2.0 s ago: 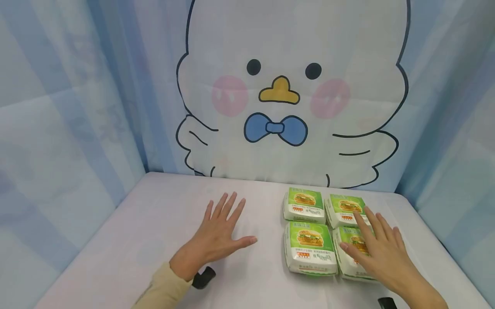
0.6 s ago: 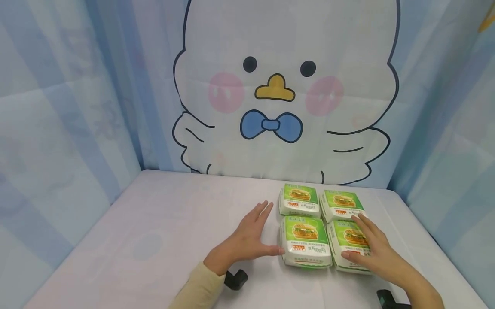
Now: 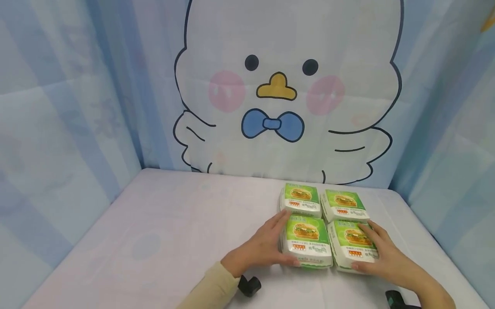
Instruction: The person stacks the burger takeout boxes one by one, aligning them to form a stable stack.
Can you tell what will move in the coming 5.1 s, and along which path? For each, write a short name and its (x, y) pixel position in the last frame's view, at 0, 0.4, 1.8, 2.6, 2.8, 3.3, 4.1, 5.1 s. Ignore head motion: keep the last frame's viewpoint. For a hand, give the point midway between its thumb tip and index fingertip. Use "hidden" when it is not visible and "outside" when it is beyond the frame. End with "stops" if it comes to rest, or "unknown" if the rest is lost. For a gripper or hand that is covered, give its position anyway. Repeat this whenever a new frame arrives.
green and white burger box: (306, 242) (306, 242) (270, 227) (265, 227) (263, 228) (262, 235) (261, 243) (261, 243)
green and white burger box: (354, 246) (354, 247) (358, 244) (358, 246) (359, 246) (354, 241) (336, 225) (315, 219)
left hand: (295, 233) (298, 238) (262, 223) (256, 224) (255, 225) (255, 229) (255, 237) (254, 233)
right hand: (354, 238) (357, 241) (360, 239) (360, 241) (362, 241) (356, 236) (339, 223) (318, 220)

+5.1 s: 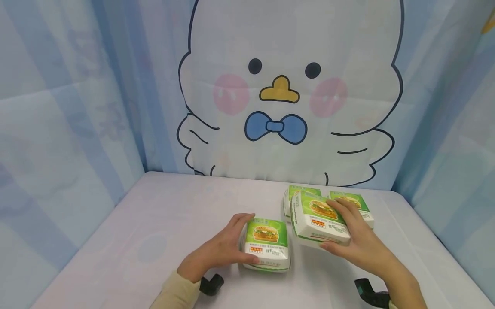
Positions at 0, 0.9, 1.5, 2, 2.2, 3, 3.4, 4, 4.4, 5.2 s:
green and white burger box: (266, 245) (264, 246) (267, 256) stops
green and white burger box: (320, 220) (288, 228) (274, 231) stops
left hand: (259, 234) (259, 233) (258, 232) (257, 232) (256, 230) (260, 225) (261, 224) unknown
right hand: (323, 221) (293, 229) (283, 231) (283, 231) (283, 231) (290, 229) (302, 223) (321, 211) (332, 207) (345, 206)

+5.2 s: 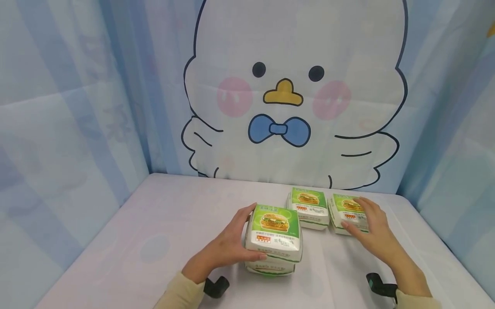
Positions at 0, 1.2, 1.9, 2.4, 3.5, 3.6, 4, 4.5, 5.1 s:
green and white burger box: (353, 215) (351, 214) (352, 216) (354, 217) (356, 213) (355, 211) (348, 208) (343, 208) (326, 207)
right hand: (348, 209) (352, 207) (356, 213) (359, 214) (362, 209) (360, 209) (353, 207) (348, 208) (332, 206)

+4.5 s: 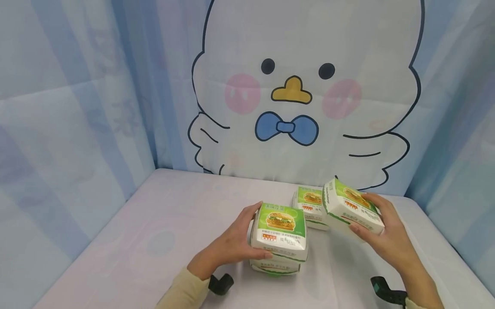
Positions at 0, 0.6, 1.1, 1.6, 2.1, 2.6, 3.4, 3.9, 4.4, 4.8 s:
green and white burger box: (352, 209) (335, 207) (315, 206) (303, 208) (291, 210) (290, 209) stops
right hand: (356, 209) (340, 207) (321, 207) (311, 212) (305, 213) (304, 213) stops

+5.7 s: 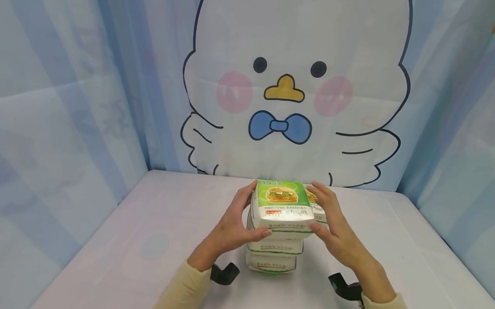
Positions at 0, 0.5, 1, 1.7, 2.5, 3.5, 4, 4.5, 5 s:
green and white burger box: (316, 207) (316, 207) (316, 207) (311, 204) (314, 210) (318, 212) (326, 204) (332, 196) (333, 194)
right hand: (309, 205) (325, 195) (323, 195) (311, 201) (313, 210) (320, 211) (331, 201) (340, 195) (342, 192)

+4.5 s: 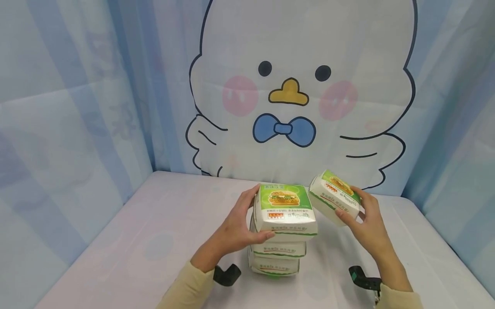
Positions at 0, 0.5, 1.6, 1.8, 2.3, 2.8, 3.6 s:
green and white burger box: (335, 197) (336, 195) (327, 173) (319, 171) (304, 172) (298, 176) (290, 179)
right hand: (344, 198) (345, 195) (337, 177) (330, 175) (317, 173) (310, 176) (304, 181)

